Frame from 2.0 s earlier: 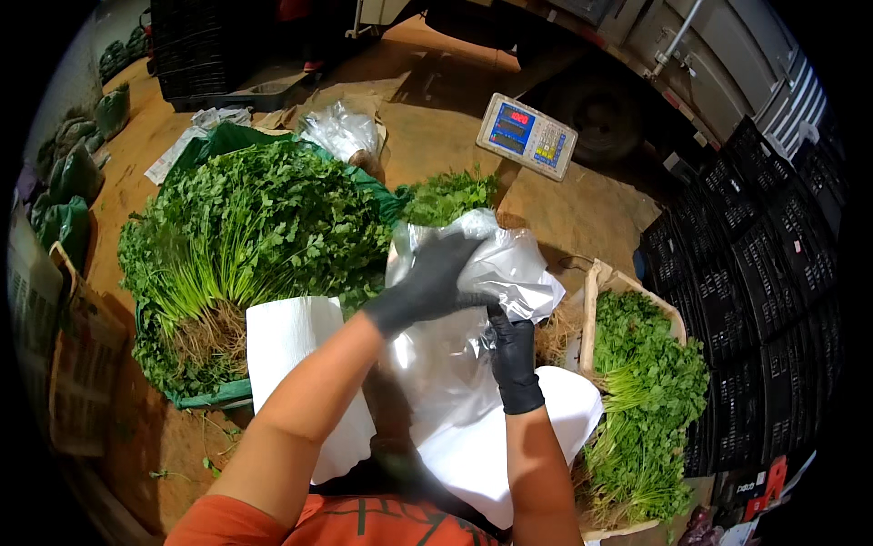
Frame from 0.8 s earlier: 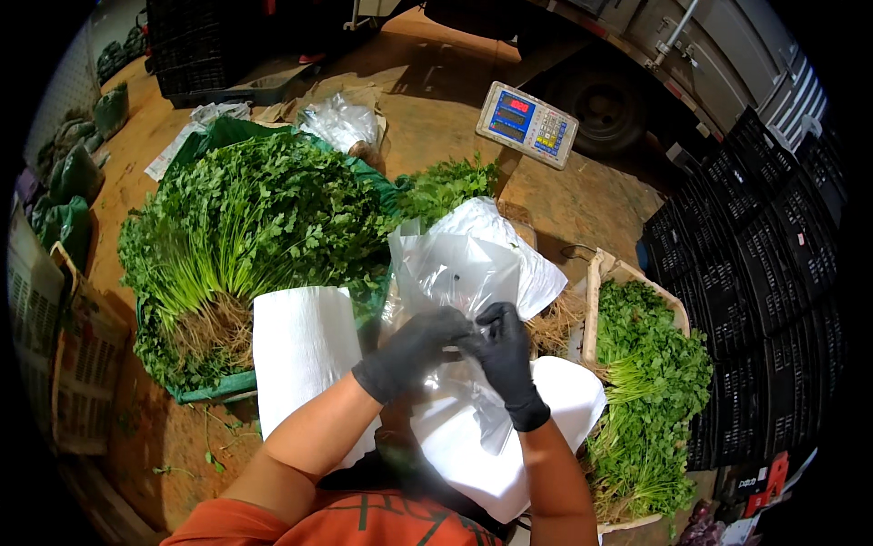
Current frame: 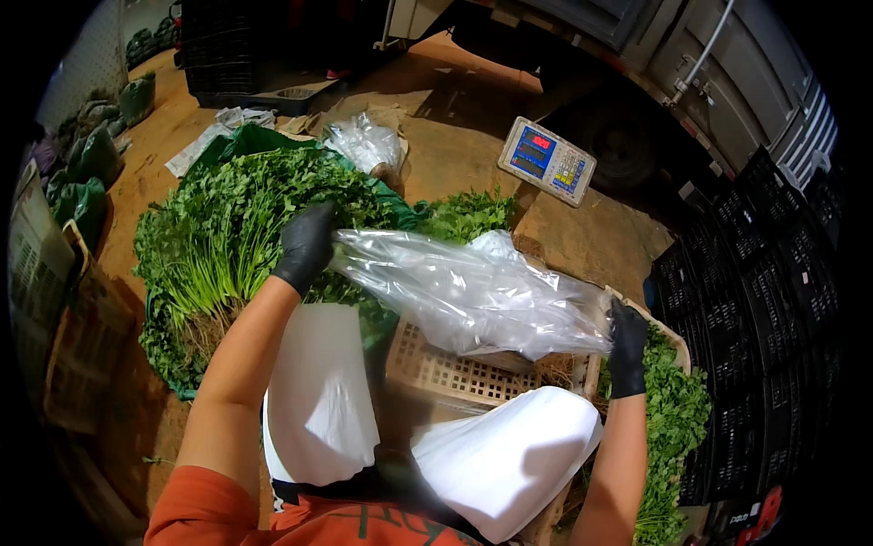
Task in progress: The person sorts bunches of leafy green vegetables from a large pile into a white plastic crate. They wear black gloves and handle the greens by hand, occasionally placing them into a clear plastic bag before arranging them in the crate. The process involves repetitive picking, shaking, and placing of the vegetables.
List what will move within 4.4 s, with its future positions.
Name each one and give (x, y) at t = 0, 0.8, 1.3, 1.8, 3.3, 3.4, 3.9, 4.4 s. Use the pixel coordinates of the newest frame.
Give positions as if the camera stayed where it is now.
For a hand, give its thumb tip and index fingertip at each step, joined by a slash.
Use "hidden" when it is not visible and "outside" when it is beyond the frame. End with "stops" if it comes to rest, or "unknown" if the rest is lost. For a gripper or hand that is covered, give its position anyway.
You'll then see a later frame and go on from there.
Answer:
clear plastic bag: (471, 291) (377, 237) (408, 294) (395, 295) (465, 253) (481, 247) (467, 268) (450, 280)
paper-wrapped bundle of greens: (491, 253) (491, 253) (496, 275) (490, 281) (565, 281) (579, 282) (615, 286) (646, 286)
left hand: (333, 235)/(339, 207) (367, 300)/(382, 294) (468, 320)/(470, 314) (459, 303)/(467, 299) (454, 180)/(453, 182) (463, 175)/(460, 177) (508, 195)/(511, 196) (388, 255)/(390, 277)
right hand: (617, 300)/(611, 310) (476, 259)/(482, 241) (522, 268)/(520, 270) (515, 293)/(496, 293) (598, 294)/(577, 281) (611, 295)/(595, 284) (638, 303)/(630, 301) (660, 306)/(652, 294)

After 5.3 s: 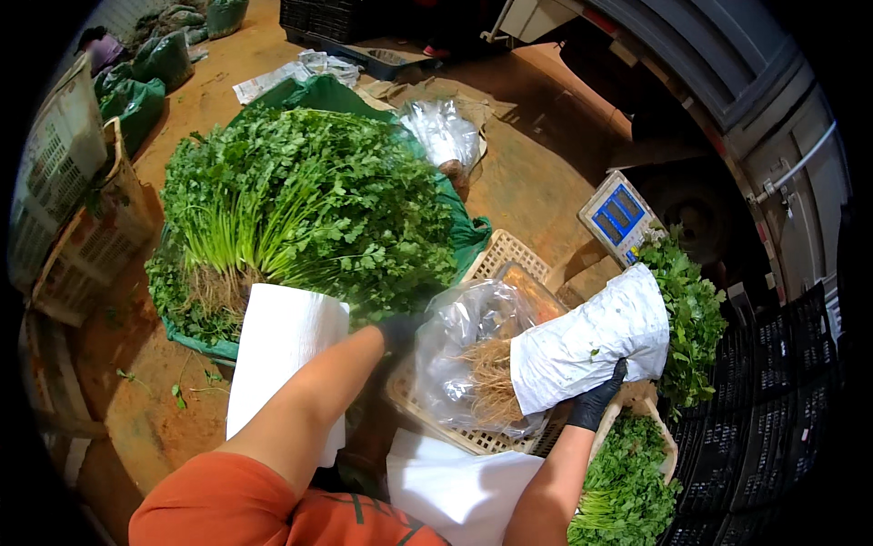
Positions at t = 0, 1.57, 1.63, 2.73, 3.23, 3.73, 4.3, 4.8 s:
clear plastic bag: (471, 348) (529, 333) (536, 338) (522, 356) (537, 364) (527, 366) (545, 367) (540, 358)
paper-wrapped bundle of greens: (593, 341) (506, 400) (507, 400) (532, 356) (546, 361) (540, 379) (548, 391) (539, 389)
left hand: (427, 327)/(422, 331) (531, 278)/(527, 273) (538, 300)/(533, 292) (457, 338)/(461, 333) (509, 287)/(526, 266) (529, 314)/(533, 308) (571, 271)/(581, 287) (559, 251)/(570, 264)
right hand: (625, 360)/(613, 339) (514, 412)/(526, 394) (516, 408)/(527, 390) (530, 348)/(534, 324) (604, 390)/(614, 398) (563, 434)/(560, 432) (637, 434)/(634, 439) (606, 438)/(611, 438)

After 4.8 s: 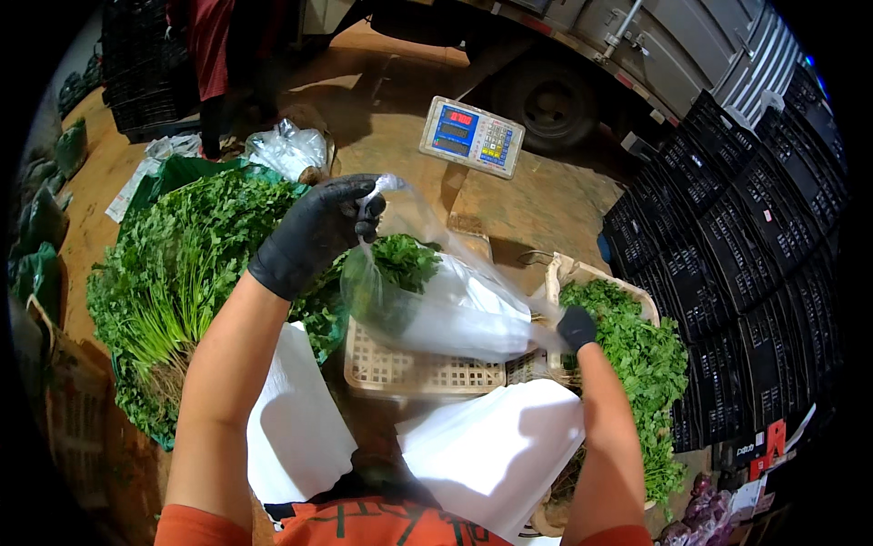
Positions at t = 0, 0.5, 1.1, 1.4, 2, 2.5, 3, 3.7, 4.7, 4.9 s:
clear plastic bag: (436, 280) (436, 264) (461, 300) (447, 300) (442, 302) (445, 316) (453, 306) (445, 274) (279, 156) (279, 156)
paper-wrapped bundle of greens: (443, 303) (438, 301) (444, 320) (436, 315) (441, 312) (438, 325) (444, 313) (422, 276) hidden hidden
small bunch of leafy greens: hidden hidden hidden hidden hidden hidden hidden hidden (661, 365) (642, 469)
left hand: (365, 183)/(381, 187) (382, 92)/(415, 102) (513, 222)/(525, 228) (482, 232)/(484, 228) (378, 187)/(392, 192) (482, 293)/(492, 271) (406, 239)/(399, 237) (454, 373)/(454, 362) (388, 243)/(390, 247) (426, 279)/(434, 285)
right hand: (560, 316)/(566, 315) (613, 225)/(602, 222) (574, 189)/(541, 189) (536, 179)/(510, 181) (544, 279)/(529, 276) (545, 196)/(493, 199) (519, 283)/(516, 287) (441, 201)/(434, 190) (660, 368)/(660, 380) (623, 476)/(619, 483)

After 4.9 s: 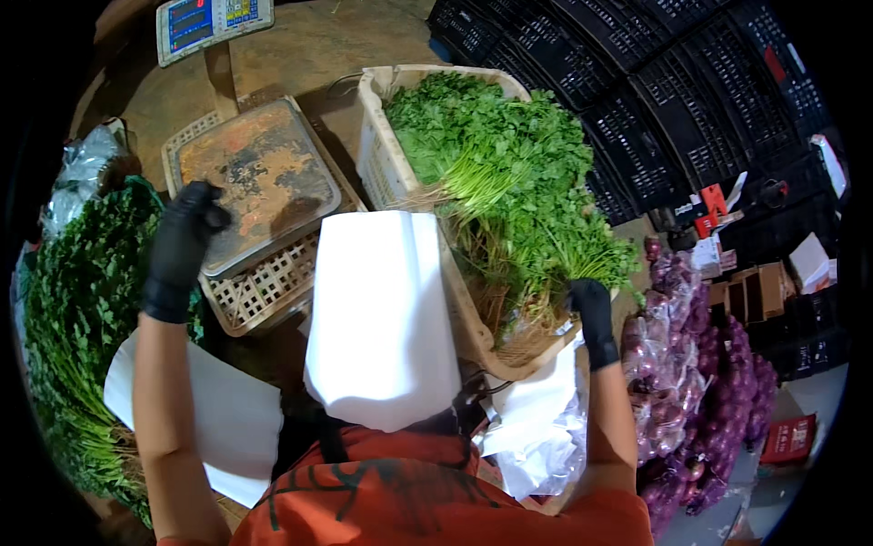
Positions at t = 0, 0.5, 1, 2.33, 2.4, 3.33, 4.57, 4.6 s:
white wrapping paper sheet: (535, 409) (529, 400) (525, 389) hidden hidden (217, 180) (261, 237) (250, 245)
left hand: (195, 191)/(208, 191) (219, 243)/(218, 215) (181, 240)/(191, 214) (129, 208)/(82, 198) (118, 234)/(50, 235) (257, 200)/(248, 188) (185, 236)/(180, 203) (149, 234)/(143, 199)
right hand: (570, 282)/(569, 290) (528, 380)/(540, 378) (544, 351)/(553, 339) unknown

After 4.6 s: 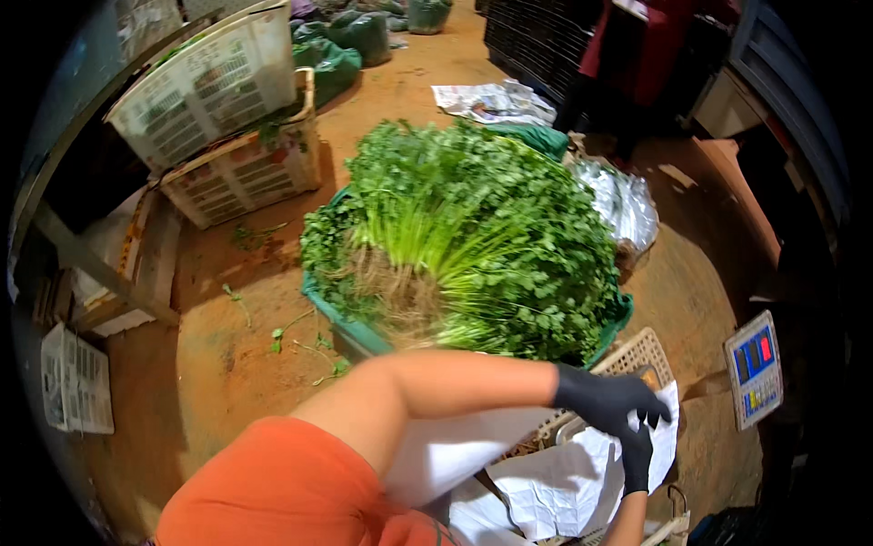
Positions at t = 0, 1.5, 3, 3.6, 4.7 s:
white wrapping paper sheet: (580, 471) (612, 447) stops
bunch of leafy greens with roots: hidden (515, 258) (599, 289) (510, 271) (622, 421)
left hand: (636, 445)/(659, 421) (443, 270)/(433, 236) (444, 252)/(443, 243) (465, 296)/(461, 296) (402, 265)/(406, 258)
right hand: (619, 438)/(640, 423) (506, 271)/(489, 263) (594, 322)/(577, 301) (510, 295)/(499, 282) (621, 473)/(638, 449)

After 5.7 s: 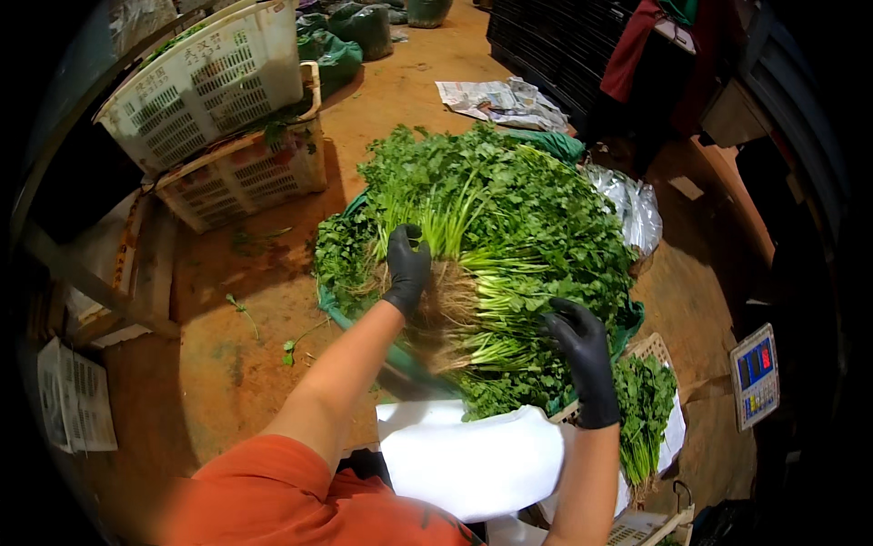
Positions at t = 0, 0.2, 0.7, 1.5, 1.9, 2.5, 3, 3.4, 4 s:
bunch of leafy greens with roots: (439, 225) (439, 225) (425, 209) (495, 244) (490, 227) (506, 249) (501, 240) (509, 242) (535, 246)
left hand: (420, 242)/(414, 230) (374, 242)/(370, 239) (410, 229)/(404, 233) (421, 244)/(419, 244) (497, 269)/(493, 258) (486, 193)/(464, 181) (428, 214)/(430, 210) (483, 282)/(474, 262) (358, 334)/(355, 334)
right hand: (553, 319)/(555, 302) (489, 274)/(492, 263) (429, 238)/(439, 241) (513, 268)/(504, 256) (497, 271)/(482, 263) (508, 280)/(493, 274) (509, 265)/(488, 250) (524, 275)/(502, 263) (526, 280)/(509, 260)

